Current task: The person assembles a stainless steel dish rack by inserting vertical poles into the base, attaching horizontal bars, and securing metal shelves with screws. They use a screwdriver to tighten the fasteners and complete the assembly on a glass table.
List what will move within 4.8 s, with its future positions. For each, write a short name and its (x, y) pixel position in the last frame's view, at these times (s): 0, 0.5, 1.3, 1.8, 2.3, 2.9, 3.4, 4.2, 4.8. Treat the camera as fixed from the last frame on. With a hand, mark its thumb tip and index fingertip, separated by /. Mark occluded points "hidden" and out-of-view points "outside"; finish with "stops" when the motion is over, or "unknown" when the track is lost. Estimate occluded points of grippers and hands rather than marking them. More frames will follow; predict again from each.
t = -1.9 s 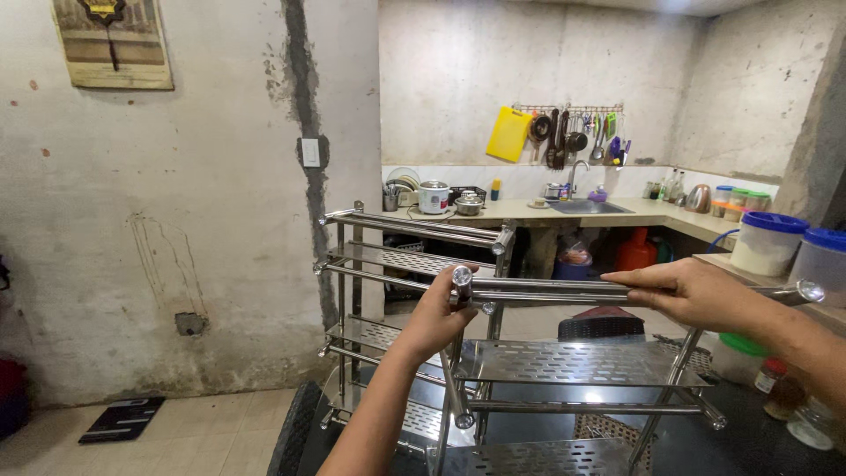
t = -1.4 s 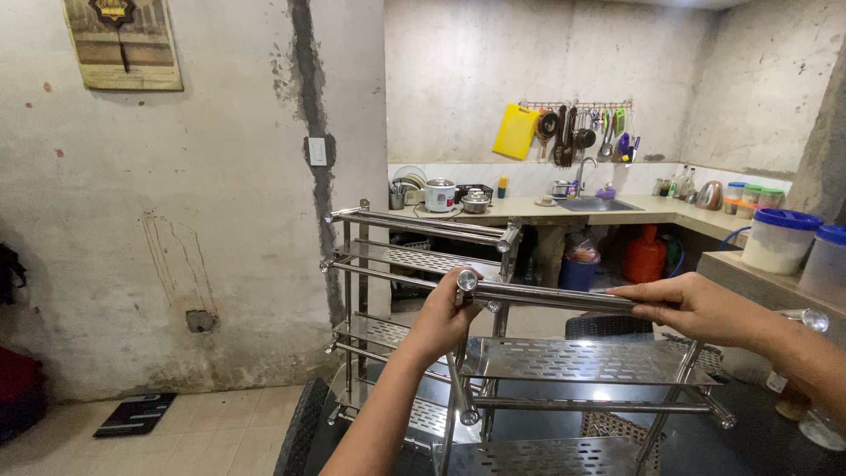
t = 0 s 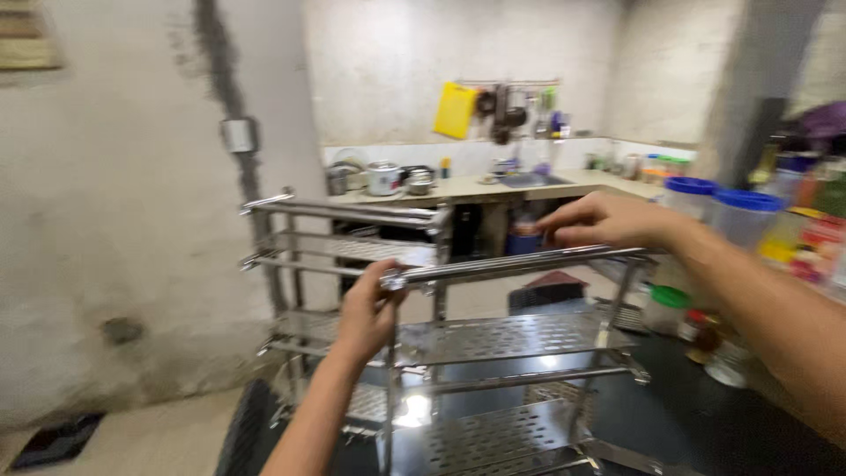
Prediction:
partly assembled steel rack: (509, 357) (521, 351) (508, 342) (510, 347) (501, 374) (479, 378) (537, 359) (559, 365) (553, 375)
left hand: (405, 290)/(398, 261) (413, 280)/(404, 257) (413, 283)/(417, 270) (419, 286)/(419, 278) (409, 301)/(414, 291) (595, 232)/(586, 222) (606, 243)/(590, 262) (608, 256)/(580, 249) (621, 260)/(585, 234)
right hand: (555, 241)/(530, 231) (390, 289)/(395, 268) (422, 297)/(413, 235) (406, 303)/(419, 268) (391, 315)/(406, 264) (607, 277)/(596, 276) (587, 272)/(576, 279) (587, 274)/(571, 271) (575, 275)/(559, 278)

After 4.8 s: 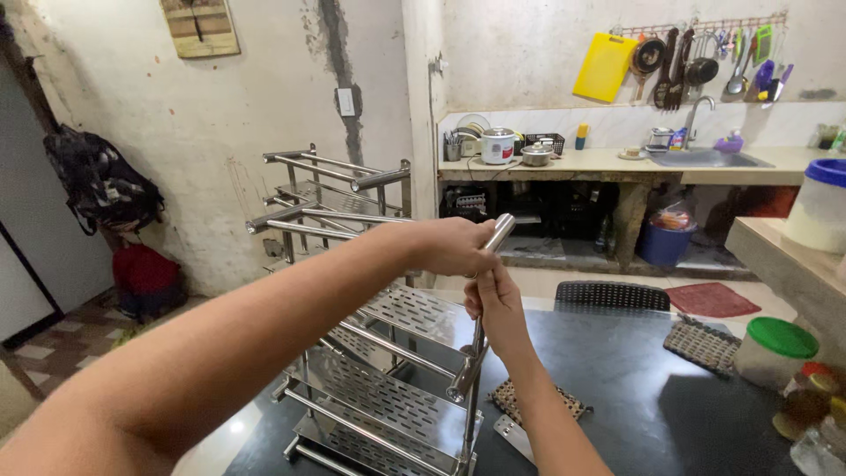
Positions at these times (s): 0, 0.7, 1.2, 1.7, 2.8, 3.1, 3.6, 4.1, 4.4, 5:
partly assembled steel rack: (390, 357) (412, 340) (382, 434) (309, 473) outside outside outside outside outside outside
left hand: (500, 259)/(494, 225) (381, 184)/(398, 163) (292, 343)/(329, 314) (296, 400)/(321, 353) (316, 396)/(332, 354) (312, 398)/(327, 339) (288, 389)/(307, 329) (244, 460)/(257, 395) outside/(273, 473) outside/(271, 466)
right hand: (484, 270)/(470, 270) (417, 193)/(427, 201) (328, 336)/(342, 331) (314, 390)/(332, 389) (329, 375)/(342, 377) (431, 399)/(446, 409) (407, 412)/(428, 421) outside outside outside

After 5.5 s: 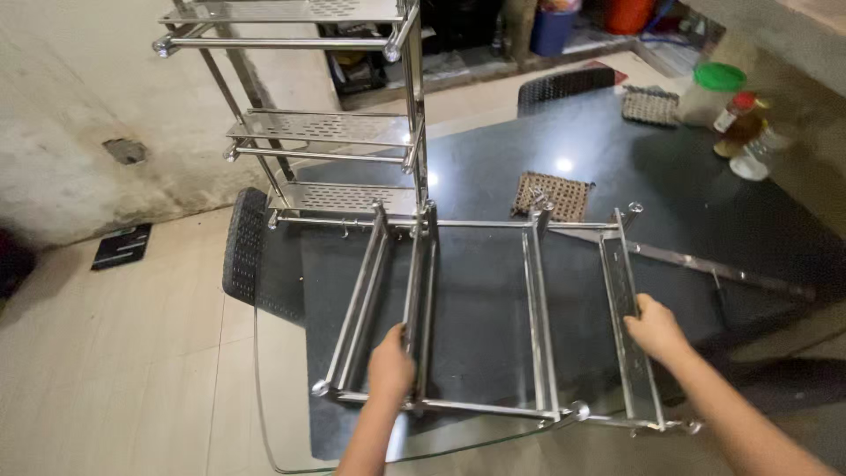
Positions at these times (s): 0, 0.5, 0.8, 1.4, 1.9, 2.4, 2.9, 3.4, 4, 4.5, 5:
partly assembled steel rack: (482, 317) (474, 320) (465, 313) (437, 302) (418, 285) (410, 280) stops
assembled steel rack with hooks: (317, 106) (317, 106) (317, 106) (326, 85) (343, 84) (375, 94) stops
flat steel strip with holes: (687, 262) (687, 262) (687, 262) (687, 262) (687, 262) (667, 253) (689, 251) (649, 247) (676, 248) (625, 145) (640, 95)
flat steel strip with holes: hidden hidden hidden hidden hidden hidden hidden (655, 258) (696, 258) (655, 245) (662, 153)
left hand: (405, 347)/(399, 322) (387, 375)/(381, 350) (363, 259)/(314, 247) (385, 166)/(396, 175) (428, 148)/(440, 158) (523, 207)/(518, 199) (530, 237)/(529, 235) (536, 237)/(519, 220) (534, 248)/(520, 234) (569, 244)/(551, 229) (573, 162)/(558, 143)
right hand: (626, 317)/(632, 305) (590, 290)/(590, 279) (586, 281)/(585, 267) (563, 289)/(563, 275) (528, 273)/(532, 263) (591, 251)/(592, 248) (634, 264)/(623, 248) (639, 249)/(627, 246) (614, 271)/(609, 258) (620, 171)/(618, 163) (681, 76)/(683, 79)

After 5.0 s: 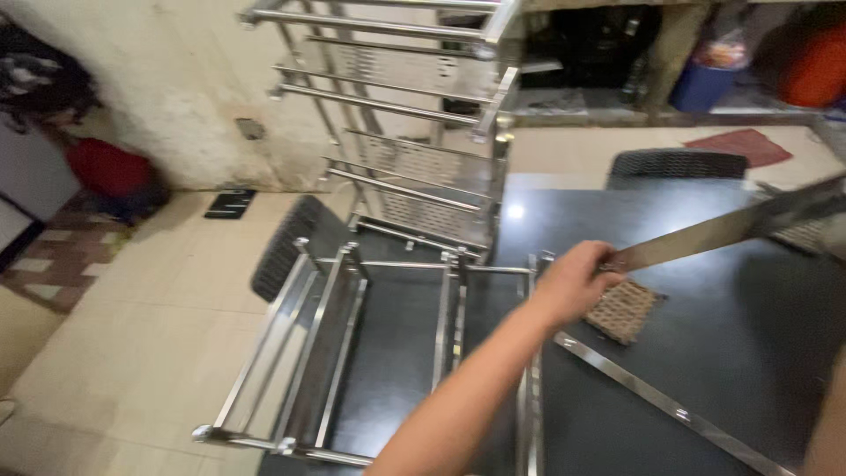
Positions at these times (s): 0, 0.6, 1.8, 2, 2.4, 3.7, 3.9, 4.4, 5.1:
flat steel strip with holes: (727, 227) (419, 250) (440, 246) (442, 248) (451, 241) (434, 244) (432, 243) (431, 244) (428, 236)
small screw: hidden hidden hidden hidden (604, 295) (559, 256) (559, 255) (560, 259) (573, 242)
left hand: (618, 277)/(608, 247) (353, 264)/(355, 247) (533, 287)/(535, 261) (553, 285)/(552, 256) (554, 275)/(556, 256) (555, 270)/(556, 256) (557, 270)/(557, 255) (557, 271)/(554, 254) (558, 259)/(554, 258)
right hand: (817, 207)/(821, 211) (498, 260)/(490, 260) (563, 313)/(557, 315) (633, 300)/(630, 297) (609, 296)/(606, 293) (567, 256)/(568, 252) (569, 260)/(566, 256) (567, 263)/(562, 256) (579, 239)/(576, 235)

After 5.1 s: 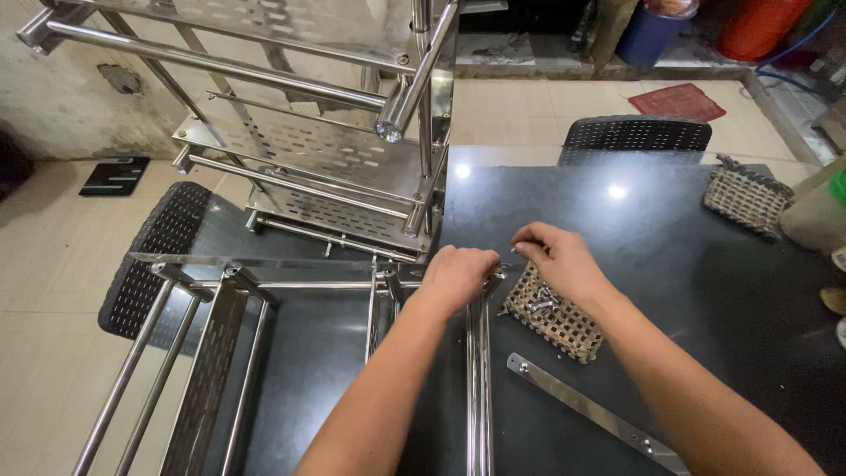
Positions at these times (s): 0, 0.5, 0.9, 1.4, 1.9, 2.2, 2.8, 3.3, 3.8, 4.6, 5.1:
flat steel strip with holes: (317, 264) (325, 283) (327, 280) (325, 273) (324, 263) (325, 261) (331, 258) (305, 237) (315, 264) (320, 291) (332, 276)
black-handled screwdriver: hidden hidden hidden hidden hidden hidden hidden hidden hidden outside (633, 334)
small screw: (513, 250) (500, 265) (495, 266) (492, 262) (495, 265) (490, 267) (493, 265) hidden hidden hidden hidden
left hand: (496, 269)/(491, 266) (493, 267)/(486, 257) (498, 274)/(487, 260) (493, 277)/(488, 259) (495, 268)/(490, 256) (493, 274)/(485, 262) (494, 272)/(493, 261) (491, 280)/(496, 264) (485, 277)/(491, 259) (494, 290)/(505, 264) (502, 283)/(520, 266)
right hand: (519, 248)/(516, 241) (507, 264)/(505, 257) (504, 271)/(503, 264) (500, 263)/(502, 257) (503, 265)/(506, 259) (499, 271)/(502, 264) (499, 267)/(504, 267) (501, 266)/(508, 266) (495, 264)/(501, 262) outside (663, 373)/(663, 346)

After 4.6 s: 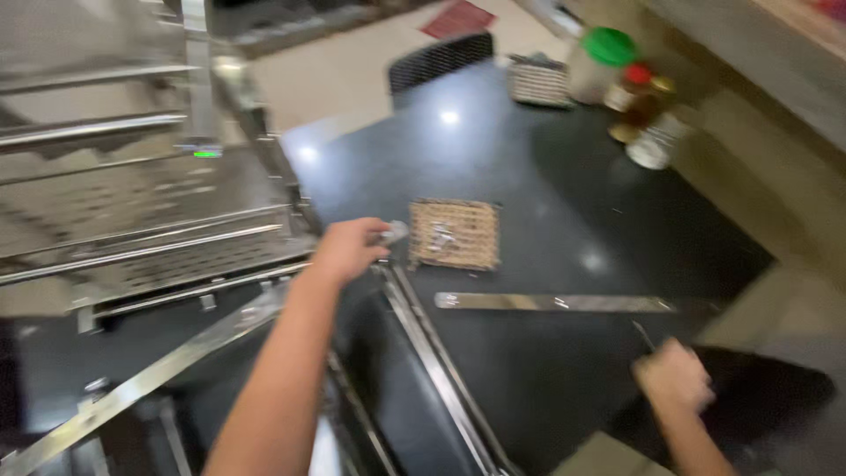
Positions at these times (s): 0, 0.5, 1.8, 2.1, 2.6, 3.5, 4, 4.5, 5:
flat steel strip with holes: (205, 344) (213, 321) stops
black-handled screwdriver: (649, 344) (508, 234) (413, 216) (412, 221) (402, 208) (382, 210) stops
left hand: (385, 254)/(386, 225) (390, 244)/(399, 221) (397, 245)/(402, 219) (397, 244)/(401, 220) (395, 245)/(399, 216) (394, 244)/(391, 222) stops
right hand: (637, 357)/(658, 350) (540, 254)/(532, 233) (437, 218)/(432, 208) (453, 235)/(427, 224) (407, 196)/(419, 181) (380, 201)/(383, 182) (387, 204)/(369, 191) (389, 206)/(378, 189) (392, 204)/(379, 192)

